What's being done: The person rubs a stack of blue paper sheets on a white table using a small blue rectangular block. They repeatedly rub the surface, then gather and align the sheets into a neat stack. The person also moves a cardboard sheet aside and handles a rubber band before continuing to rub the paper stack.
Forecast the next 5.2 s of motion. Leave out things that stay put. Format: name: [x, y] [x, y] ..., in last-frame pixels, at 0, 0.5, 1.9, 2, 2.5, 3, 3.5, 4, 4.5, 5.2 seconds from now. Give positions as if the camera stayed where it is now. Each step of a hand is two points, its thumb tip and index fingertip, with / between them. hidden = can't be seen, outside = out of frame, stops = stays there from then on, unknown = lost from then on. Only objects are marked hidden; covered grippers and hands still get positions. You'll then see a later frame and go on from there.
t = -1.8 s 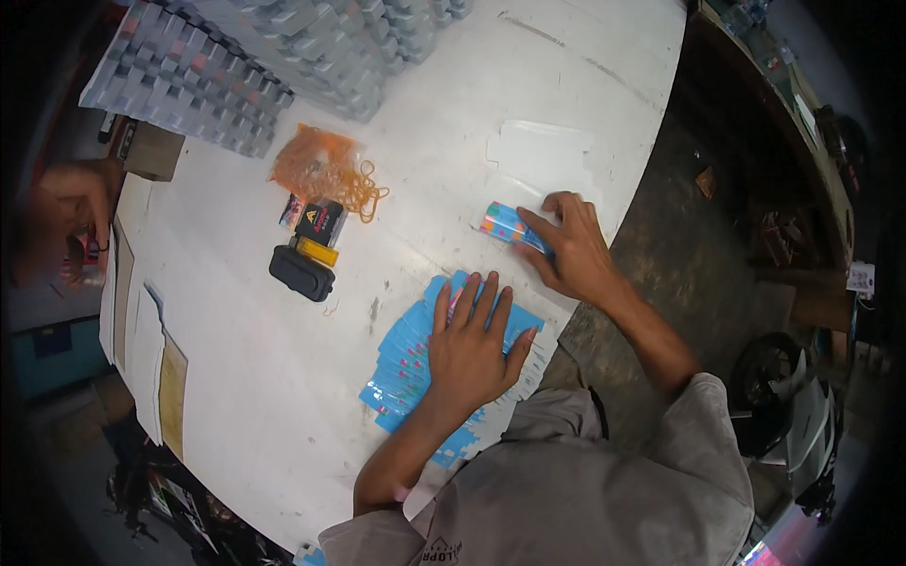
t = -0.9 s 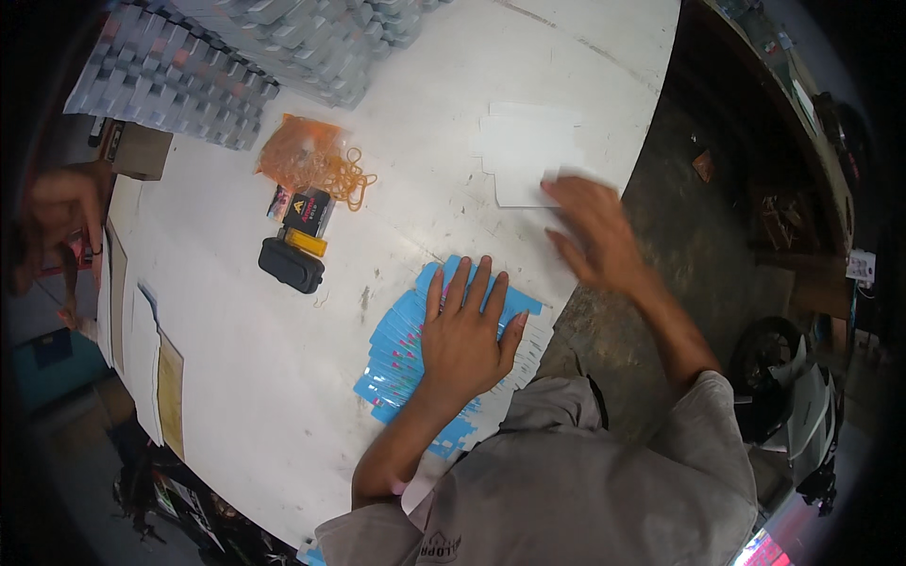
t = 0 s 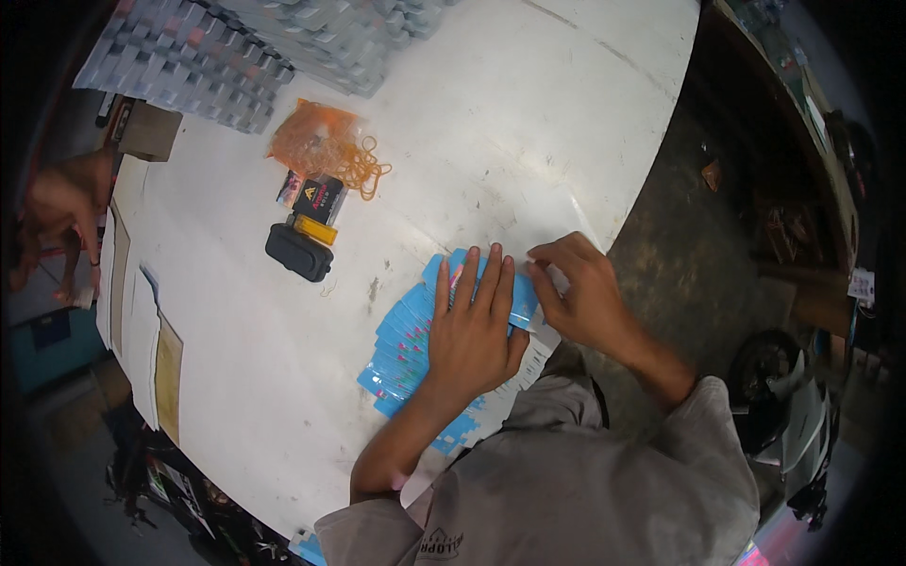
stack of blue flat paper cartons: [446, 351] [444, 350] [426, 353] [423, 356] [434, 370] [444, 362] [431, 366] [430, 365] [389, 371] [403, 374]
blue and white paper carton: [555, 233] [537, 209] hidden hidden hidden hidden hidden hidden hidden hidden
left hand: [516, 328]/[507, 256] [528, 315]/[506, 269] [434, 320]/[419, 281] [413, 303]/[406, 266] [431, 306]/[415, 254] [516, 361]/[430, 306] [458, 373]/[386, 347] [405, 406]/[388, 404] [440, 401]/[349, 363] [447, 405]/[380, 354]
right hand: [529, 275]/[534, 256] [543, 241]/[548, 209] [467, 377]/[440, 257] [457, 389]/[420, 290] [488, 358]/[454, 277] [461, 325]/[422, 273] [438, 337]/[401, 284] [430, 344]/[400, 273] [416, 340]/[370, 304] [443, 380]/[434, 298]

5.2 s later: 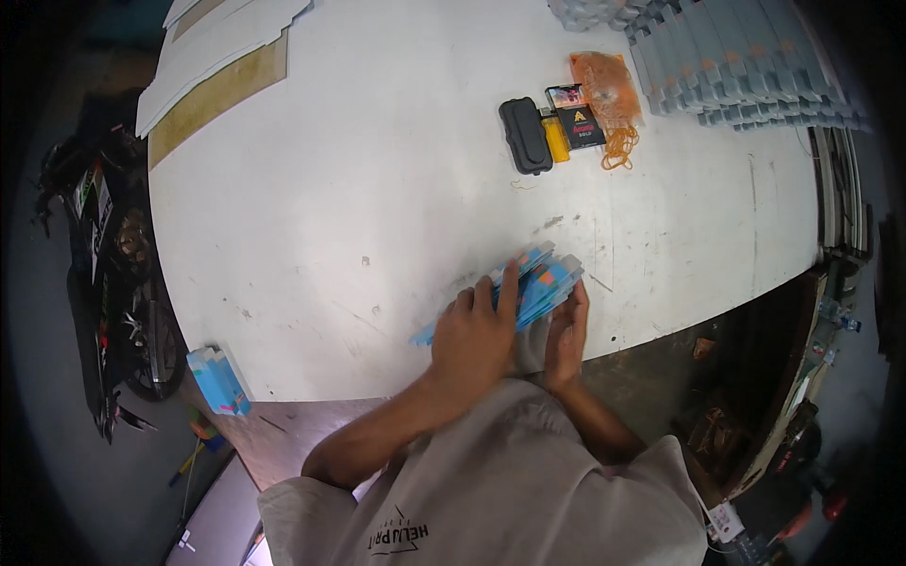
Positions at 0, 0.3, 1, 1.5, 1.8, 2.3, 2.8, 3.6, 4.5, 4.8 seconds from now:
stack of blue flat paper cartons: [507, 294] [479, 333] [480, 344] [479, 348] [477, 351] [482, 357] [482, 354] [480, 348] [495, 358] [483, 350]
left hand: [501, 341]/[507, 266] [474, 355]/[492, 300] [489, 365]/[490, 300] [479, 348]/[493, 303] [476, 352]/[495, 300] [471, 356]/[498, 302] [473, 346]/[486, 294] [487, 365]/[481, 282] [503, 377]/[504, 317] [491, 372]/[495, 335]
right hand: [570, 329]/[575, 265] [488, 376]/[494, 326] [501, 398]/[503, 366] [512, 395]/[510, 368] [508, 407]/[498, 368] [512, 412]/[498, 389] [513, 414]/[499, 390] [511, 401]/[496, 381] [590, 319]/[598, 294] [513, 330]/[502, 304]

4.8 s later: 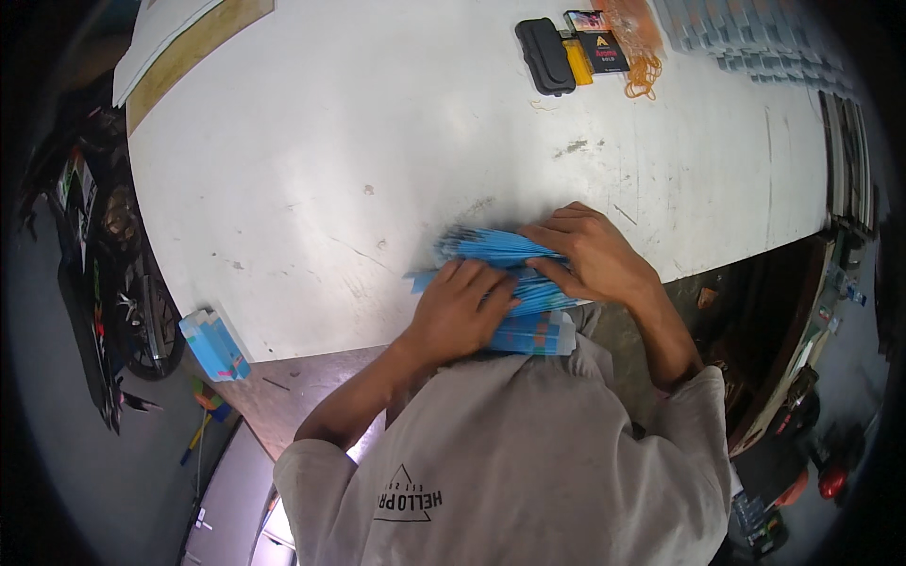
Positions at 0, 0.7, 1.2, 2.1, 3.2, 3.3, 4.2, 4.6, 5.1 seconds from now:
stack of blue flat paper cartons: [503, 286] [509, 289] [502, 283] [499, 261] [494, 266] stops
left hand: [511, 311]/[515, 268] [513, 290]/[502, 230] [478, 227]/[489, 230] [459, 196]/[481, 216] [449, 287]/[408, 190] [459, 257]/[408, 169] [462, 204]/[452, 208] [457, 193]/[448, 179] [439, 196]/[440, 188]
right hand: [536, 263]/[523, 234] [518, 304]/[521, 226] [472, 343]/[475, 261] [434, 331]/[456, 243] [570, 265]/[546, 179] [552, 261]/[547, 166] [473, 117]/[499, 88] [492, 199]/[478, 186] [556, 212]/[521, 184]

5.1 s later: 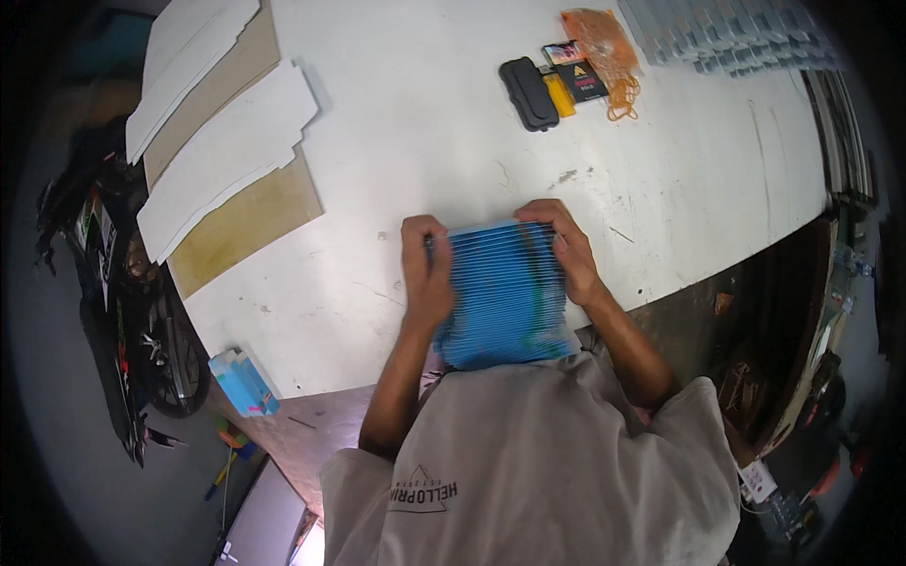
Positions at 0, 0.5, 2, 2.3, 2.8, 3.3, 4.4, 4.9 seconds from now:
stack of blue flat paper cartons: [501, 294] [504, 301] [504, 299] [506, 316] [503, 314] [505, 312] [498, 264] [497, 248]
left hand: [448, 236]/[449, 229] [467, 338]/[431, 252] [451, 246]/[455, 243] [472, 370]/[443, 284] [478, 358]/[440, 277] [472, 342]/[462, 291] [492, 286]/[483, 228] [490, 272]/[478, 221]
right hand: [555, 242]/[522, 218] [574, 328]/[550, 248] [557, 253]/[526, 231] [586, 353]/[544, 266] [544, 340]/[541, 271] [546, 334]/[532, 274] [520, 287]/[497, 217] [523, 298]/[502, 264]

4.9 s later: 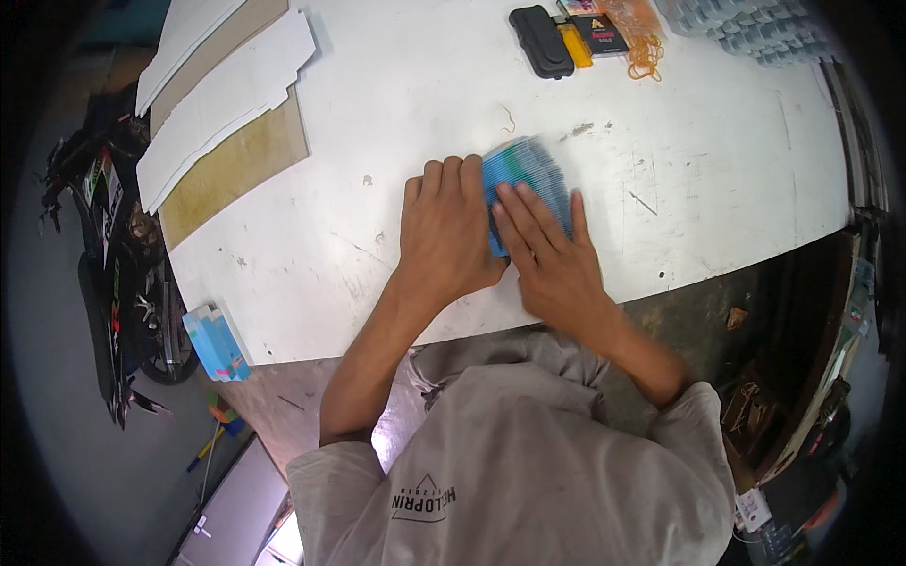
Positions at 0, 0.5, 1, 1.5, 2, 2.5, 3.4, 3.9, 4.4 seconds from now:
left hand: [487, 236]/[475, 173] [490, 240]/[473, 156] [483, 241]/[476, 159] [468, 243]/[482, 157] [477, 232]/[480, 171] [473, 221]/[483, 166] stops
right hand: [523, 267]/[499, 219] [526, 271]/[501, 230] [516, 277]/[496, 244] [523, 261]/[501, 228] [528, 261]/[503, 222] [526, 259]/[504, 226] [528, 249]/[506, 208] [546, 254]/[503, 218] [526, 254]/[511, 228]

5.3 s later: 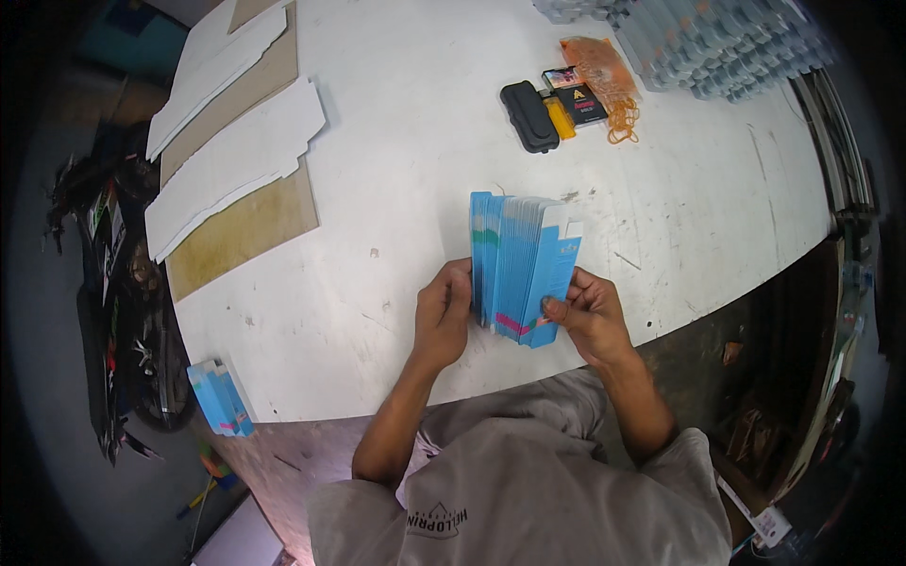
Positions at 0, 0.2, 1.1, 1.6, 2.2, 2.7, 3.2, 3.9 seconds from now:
stack of blue flat paper cartons: [521, 269] [515, 267] [477, 279] [483, 274] [481, 267] [448, 261] [439, 324] [428, 355]
orange rubber band: hidden hidden hidden [611, 149] hidden hidden [535, 297] [525, 268]
orange rubber band: hidden hidden hidden [627, 133] [636, 156] stops
left hand: [495, 284]/[479, 261] [541, 312]/[486, 255] [467, 312]/[472, 243] [496, 308]/[479, 236] [493, 295]/[472, 232] [477, 294]/[447, 234] [416, 318]/[455, 266] [390, 341]/[427, 306]
right hand: [542, 303]/[538, 276] [530, 307]/[532, 280] [492, 246]/[499, 168] [616, 154]/[616, 146] [599, 263]/[594, 241] [522, 364]/[509, 349] [534, 322]/[531, 288] [559, 271]/[542, 242]

